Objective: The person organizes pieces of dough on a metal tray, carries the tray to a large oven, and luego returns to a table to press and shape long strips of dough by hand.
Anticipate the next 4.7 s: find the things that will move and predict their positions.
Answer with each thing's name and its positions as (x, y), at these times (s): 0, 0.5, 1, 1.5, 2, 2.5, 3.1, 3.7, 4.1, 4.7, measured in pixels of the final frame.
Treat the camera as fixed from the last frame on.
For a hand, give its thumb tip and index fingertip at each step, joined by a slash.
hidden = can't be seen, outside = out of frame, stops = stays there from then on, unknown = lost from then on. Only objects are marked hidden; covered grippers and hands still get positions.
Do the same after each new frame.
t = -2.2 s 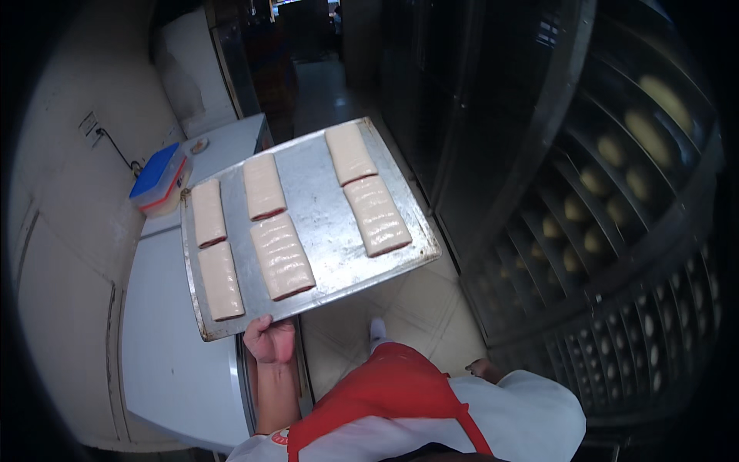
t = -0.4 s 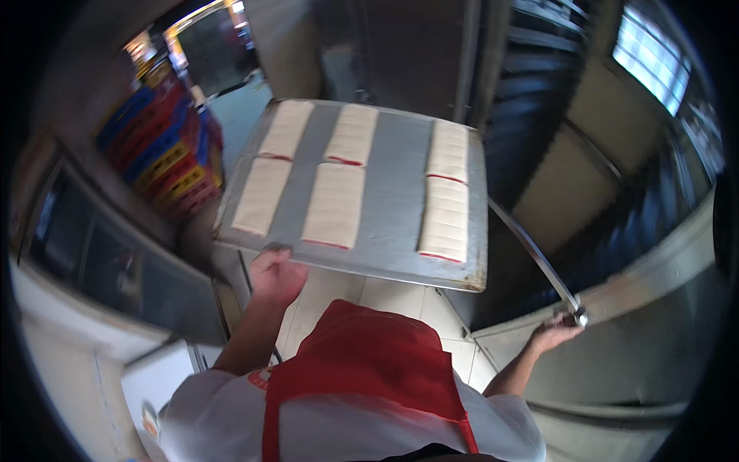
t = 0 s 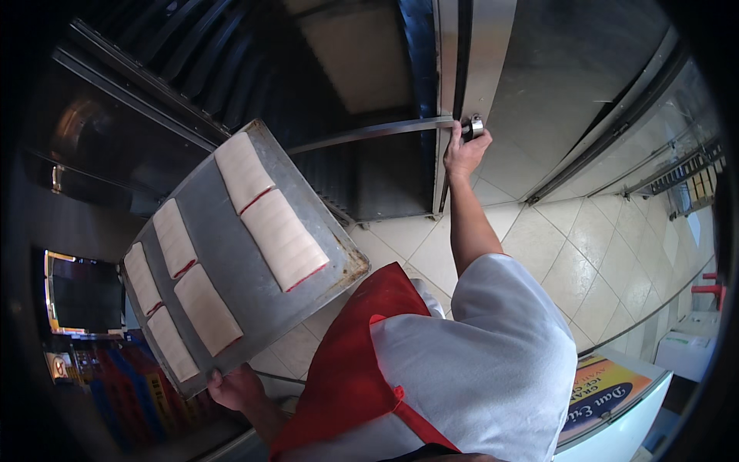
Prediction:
metal tray with six filled dough pieces: (231, 260) (348, 239) (695, 161) (666, 69) (681, 75) outside outside hidden hidden hidden
steel-framed proofing cabinet door: (554, 92) (652, 169) (700, 179) (701, 172) (700, 179) (699, 174) (689, 192) (605, 235) stops
left hand: (216, 381)/(205, 345) (269, 354)/(273, 326) (619, 258)/(631, 174) (631, 102)/(606, 35) (657, 113)/(612, 18) outside (528, 20)/(515, 16) (521, 343)/(513, 342) (603, 275)/(596, 271) (678, 259)/(674, 254)
right hand: (454, 126)/(483, 129) (516, 246)/(541, 240) (619, 276)/(623, 269) (618, 285)/(618, 280) (618, 285)/(619, 279) (615, 288)/(616, 284) (613, 295)/(613, 290) (638, 323)/(641, 314) (663, 322)/(663, 320) (670, 357)/(665, 360)

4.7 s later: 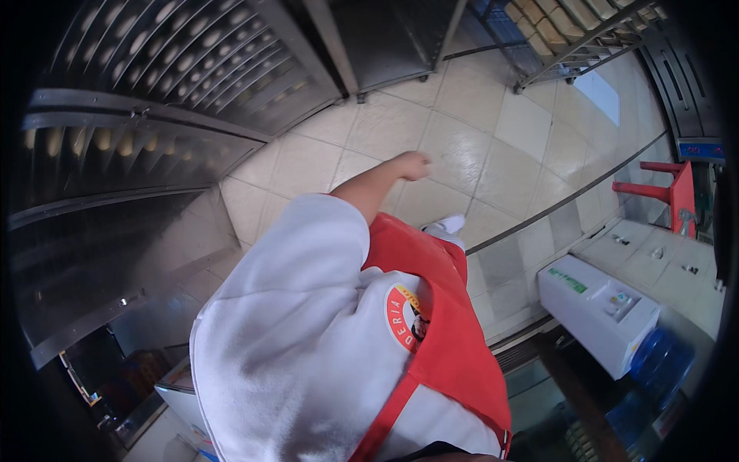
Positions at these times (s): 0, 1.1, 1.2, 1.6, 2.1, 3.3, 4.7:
left hand: (425, 175)/(426, 164) (648, 113)/(645, 110) (638, 110)/(634, 107) (627, 100)/(623, 98) (672, 98)/(669, 97) unknown
right hand: (458, 340)/(457, 339) (604, 232)/(598, 237) (611, 220)/(606, 225) (674, 181)/(672, 183) (670, 173)/(668, 178) (693, 128)/(692, 131) (679, 126)/(677, 130)

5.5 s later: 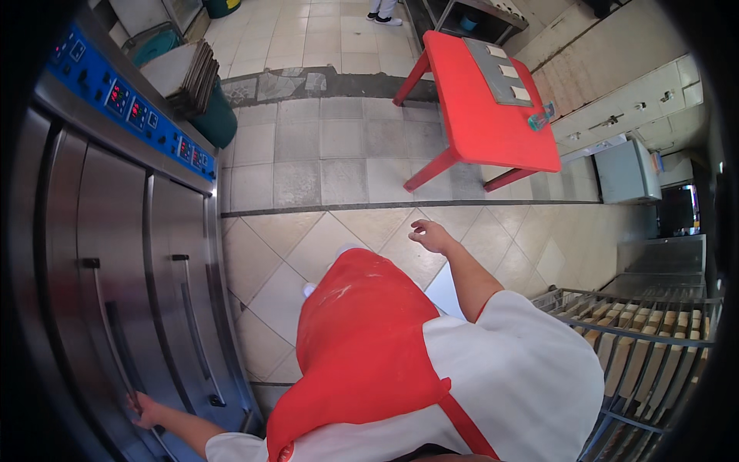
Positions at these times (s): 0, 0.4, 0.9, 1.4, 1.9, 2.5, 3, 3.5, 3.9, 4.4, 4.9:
steel oven door with bar handle: (113, 318) (131, 334) stops
left hand: (134, 419)/(126, 404) (186, 347)/(199, 340) (229, 209)/(229, 215) (268, 95)/(268, 100) (303, 2)/(301, 5) outside outside outside outside outside outside
right hand: (413, 236)/(417, 227) (419, 238)/(421, 239) (405, 103)/(407, 104) (426, 101)/(432, 106) (393, 56)/(397, 65) outside outside outside outside outside outside

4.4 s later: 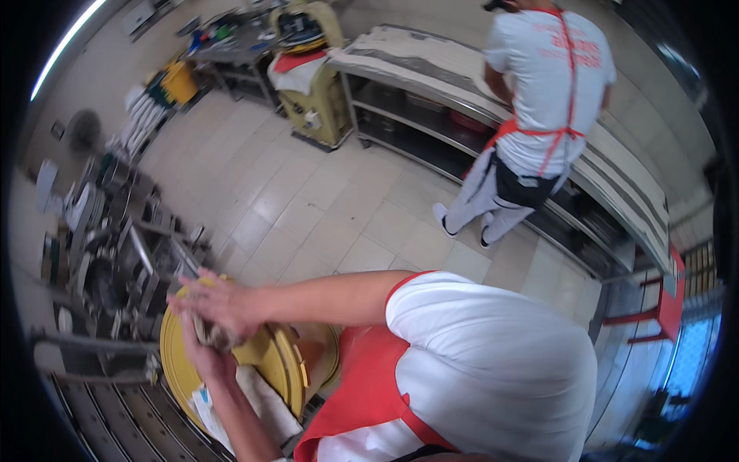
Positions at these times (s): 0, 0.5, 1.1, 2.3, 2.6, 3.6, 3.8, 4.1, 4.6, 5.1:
long dough strip: (600, 185) (600, 185) (600, 185) (612, 235) (610, 234) (606, 229) (604, 228) (601, 226) (598, 220) (602, 225)
left hand: (176, 315)/(184, 294) (258, 326)/(220, 311) (634, 270)/(635, 284) (658, 251)/(654, 242) (654, 257)/(650, 246) (655, 257)/(649, 245) (655, 257)/(648, 247) (652, 255)/(646, 242) stops
right hand: (215, 339)/(176, 312) (411, 323)/(397, 307) (607, 300)/(616, 288) (663, 269)/(663, 262) (662, 267)/(660, 261) (657, 270)/(663, 260) (653, 272)/(661, 258) (651, 271)/(659, 255) (654, 269)/(658, 254) (657, 270)/(661, 254)

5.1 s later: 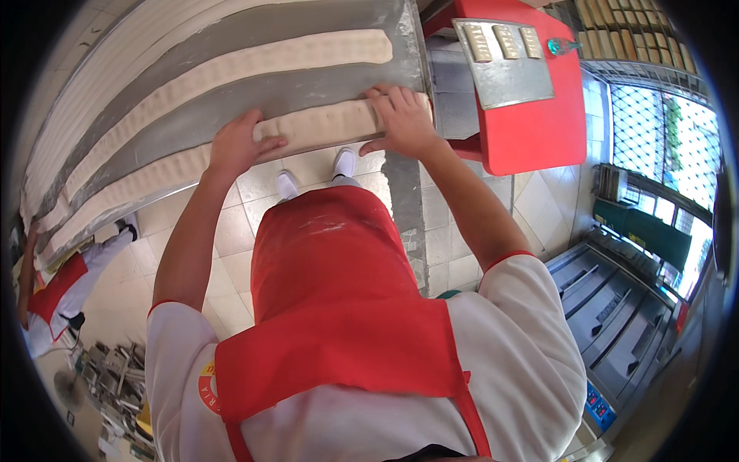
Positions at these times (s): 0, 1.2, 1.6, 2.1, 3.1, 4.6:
long dough strip: (185, 165) (207, 158) (211, 158) (200, 159) (157, 173) (138, 185)
left hand: (287, 142)/(258, 124) (346, 130)/(326, 109) (343, 131)/(321, 107) (311, 140)/(282, 114) (250, 155)/(227, 137) (213, 166)/(193, 151)
right hand: (364, 148)/(373, 94) (370, 150)/(372, 100) (357, 151)/(366, 96) (364, 157)/(374, 100) (300, 180)/(294, 114) (273, 183)/(267, 123)

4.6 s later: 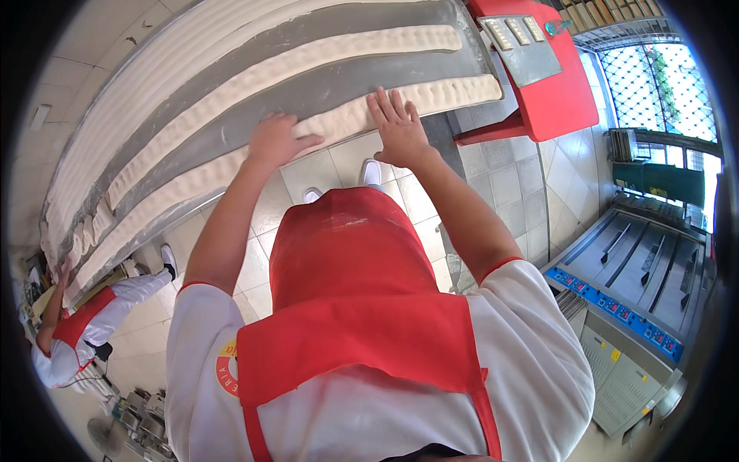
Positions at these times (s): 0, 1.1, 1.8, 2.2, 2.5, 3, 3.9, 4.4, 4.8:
long dough strip: (225, 170) (203, 180) (219, 184) (209, 186) (203, 189) (198, 194) (194, 189) (183, 197) (181, 200)
left hand: (323, 140)/(291, 133) (255, 161)/(227, 153) (289, 152)/(260, 142) (280, 160)/(259, 145) (275, 159)/(256, 148) (259, 169)/(238, 154) (214, 182)/(198, 171) (221, 182)/(207, 172) (213, 185)/(201, 175)
right hand: (379, 158)/(375, 100) (363, 147)/(359, 96) (359, 150)/(369, 92) (339, 170)/(335, 109) (322, 179)/(312, 119) (293, 195)/(276, 136) (280, 180)/(274, 132) (261, 200)/(259, 137) (250, 212)/(240, 155)

